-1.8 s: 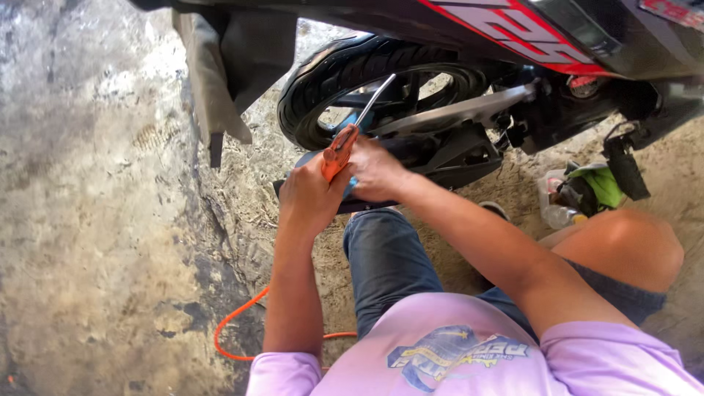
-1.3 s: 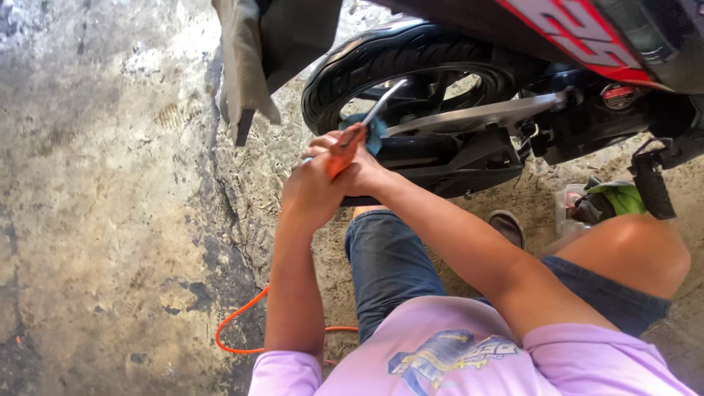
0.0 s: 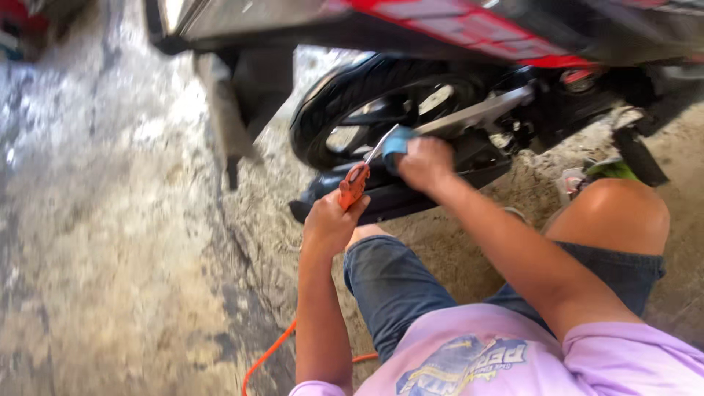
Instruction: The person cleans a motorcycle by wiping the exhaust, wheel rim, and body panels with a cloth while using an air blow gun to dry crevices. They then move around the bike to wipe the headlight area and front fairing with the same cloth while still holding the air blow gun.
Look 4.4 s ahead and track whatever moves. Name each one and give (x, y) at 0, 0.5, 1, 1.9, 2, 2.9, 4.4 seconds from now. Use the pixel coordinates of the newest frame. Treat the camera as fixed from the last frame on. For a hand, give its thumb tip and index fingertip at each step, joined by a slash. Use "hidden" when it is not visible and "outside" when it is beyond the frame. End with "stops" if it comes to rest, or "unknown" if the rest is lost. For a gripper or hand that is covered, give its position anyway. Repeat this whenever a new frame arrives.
orange air blow gun with hose: (354, 184) (401, 176) (381, 193) (305, 259) (345, 223) (484, 122) (418, 112)
blue cloth: (398, 147) (440, 156) (458, 159) (386, 191) (397, 182) (497, 93) hidden
left hand: (366, 198)/(355, 189) (415, 196)/(401, 203) (397, 209)/(384, 220) (328, 278)/(312, 263) (367, 246)/(354, 215) (485, 134)/(462, 139) (433, 119)/(413, 131)
right hand: (405, 157)/(412, 160) (442, 170)/(453, 141) (426, 194)/(428, 171) (428, 209)/(422, 177) (451, 189)/(439, 169) (531, 61)/(519, 54) (434, 44)/(433, 32)

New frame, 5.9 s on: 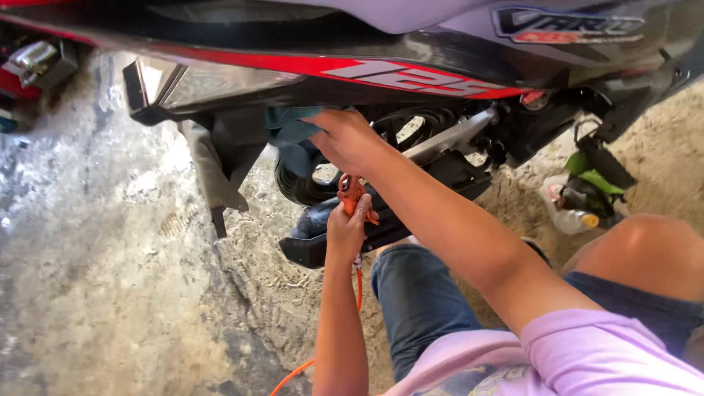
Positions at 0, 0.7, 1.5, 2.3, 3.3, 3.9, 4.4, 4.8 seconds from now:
orange air blow gun with hose: (351, 192) (357, 190) (371, 195) (417, 205) (379, 189) (390, 212) (351, 208) (335, 219)
blue cloth: (292, 124) (376, 121) hidden (406, 109) (483, 151) (493, 149) (369, 141) (381, 139)
left hand: (369, 196)/(372, 204) (371, 197)/(374, 206) (384, 204)/(387, 208) (434, 207)/(433, 201) (377, 191)/(399, 213) (400, 215)/(403, 225) (354, 207)/(375, 226) (343, 213)/(363, 227)
right hand: (323, 139)/(314, 121) (371, 139)/(382, 114) (466, 77)/(438, 61) (467, 67)/(453, 52) (511, 126)/(486, 107) (532, 113)/(504, 92) (407, 118)/(390, 109) (351, 137)/(350, 127)

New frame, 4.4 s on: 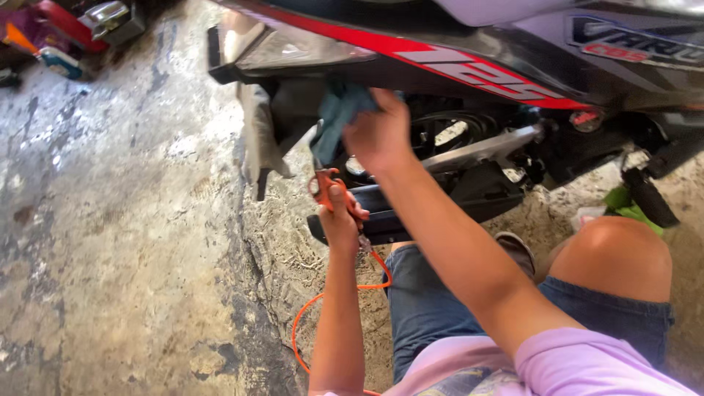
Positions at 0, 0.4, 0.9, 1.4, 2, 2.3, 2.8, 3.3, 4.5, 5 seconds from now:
orange air blow gun with hose: (329, 189) (314, 200) (314, 205) (323, 219) (348, 194) (379, 170) (390, 179) (394, 203) (374, 192) (425, 179)
blue cloth: (339, 118) (351, 120) (350, 106) (370, 111) (427, 117) (499, 107) (490, 115) (482, 122) (534, 78) (590, 69)
left hand: (331, 187)/(354, 206) (322, 192)/(342, 206) (319, 206)/(342, 217) (326, 215)/(348, 225) (356, 194)/(371, 206) (389, 170)/(402, 192) (400, 182)/(408, 193) (406, 206)/(414, 199) (395, 198)/(386, 184) (442, 184)/(428, 173)
right hand: (372, 93)/(355, 85) (322, 118)/(321, 111) (329, 126)/(333, 121) (341, 108)/(341, 95) (468, 82)/(461, 70) (506, 87)/(511, 66) (472, 80)/(481, 58) (484, 131)/(494, 125) (477, 77)/(473, 73) (506, 87)/(502, 90)

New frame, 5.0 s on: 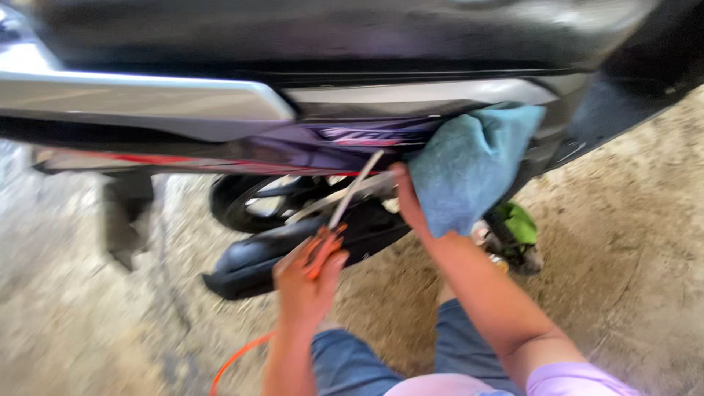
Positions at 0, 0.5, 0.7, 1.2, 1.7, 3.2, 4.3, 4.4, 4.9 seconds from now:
orange air blow gun with hose: (324, 247) (297, 321) (211, 383) outside (219, 345) (180, 370) (176, 310) (172, 306) (157, 264)
blue cloth: (471, 165) (398, 271) (267, 333) (208, 276) (279, 360) outside outside outside (197, 336)
left hand: (338, 255)/(330, 241) (313, 326)/(309, 304) (225, 384)/(228, 364) outside (219, 359)/(223, 361) (176, 392)/(169, 372) (162, 329)/(162, 308) (156, 324)/(159, 302) (144, 278)/(148, 260)
right hand: (406, 169)/(403, 171) (351, 270)/(356, 279) (230, 330)/(237, 330) (146, 280)/(197, 285) (273, 352)/(272, 337) outside (154, 379)/(188, 355) (115, 393)/(153, 365) (173, 311)/(196, 326)

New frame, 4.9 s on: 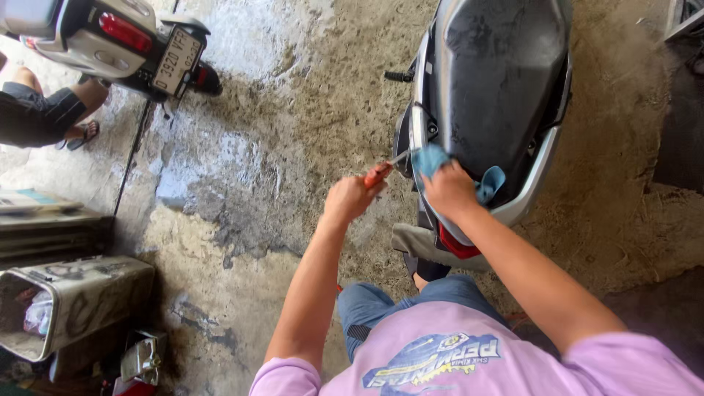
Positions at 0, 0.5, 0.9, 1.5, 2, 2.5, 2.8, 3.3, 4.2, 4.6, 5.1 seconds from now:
orange air blow gun with hose: (377, 174) (379, 161) (395, 158) (393, 111) (385, 80) (396, 62) (399, 68) (386, 102) (380, 169) (372, 207) (363, 191)
blue cloth: (445, 167) (423, 195) (473, 208) (454, 178) (434, 159) (430, 123) (428, 154) (443, 179) (449, 230) (448, 242) (452, 247)
left hand: (384, 180)/(366, 190) (385, 172)/(367, 176) (397, 170)/(379, 172) (393, 123)/(377, 127) (384, 87)/(371, 89) (394, 73)/(377, 72) (394, 80)/(378, 78) (381, 111)/(373, 103) (368, 177)/(357, 163) (364, 214)/(356, 196) (359, 200)/(346, 190)
right hand: (419, 174)/(436, 173) (401, 220)/(412, 207) (423, 193)/(440, 181) (422, 170)/(430, 168) (405, 155)/(415, 154) (410, 130)/(416, 132) (405, 150)/(408, 154) (419, 157)/(424, 157) (421, 236)/(434, 233) (424, 237)/(443, 235) (430, 240)/(444, 237)

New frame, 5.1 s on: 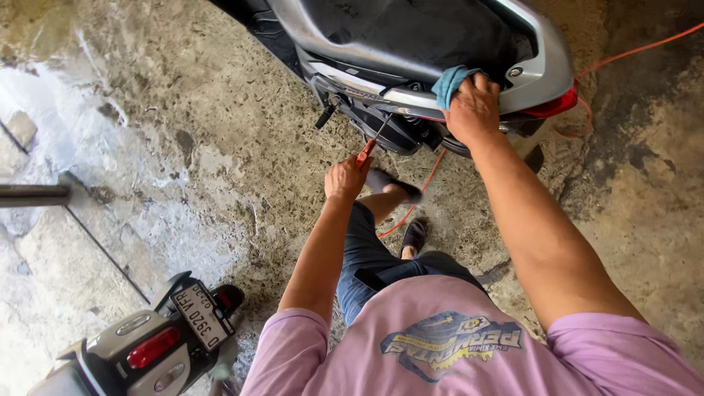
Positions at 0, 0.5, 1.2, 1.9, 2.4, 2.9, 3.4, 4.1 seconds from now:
orange air blow gun with hose: (366, 151) (396, 164) (391, 177) (338, 161) (327, 153) (309, 148) (312, 150) (340, 155)
blue cloth: (456, 84) (516, 85) (504, 154) (407, 166) (360, 133) (343, 126) (342, 123) (391, 150)
left hand: (371, 157)/(357, 168) (398, 168)/(380, 170) (392, 186)/(380, 182) (339, 167)/(331, 169) (330, 158)/(326, 155) (315, 154)/(315, 147) (317, 156)/(319, 150) (343, 164)/(345, 155)
right hand: (440, 103)/(444, 88) (512, 92)/(527, 81) (500, 174)/(512, 169) (393, 165)/(408, 152) (355, 141)/(354, 131) (339, 139)/(339, 135) (341, 144)/(344, 145) (381, 144)/(391, 145)

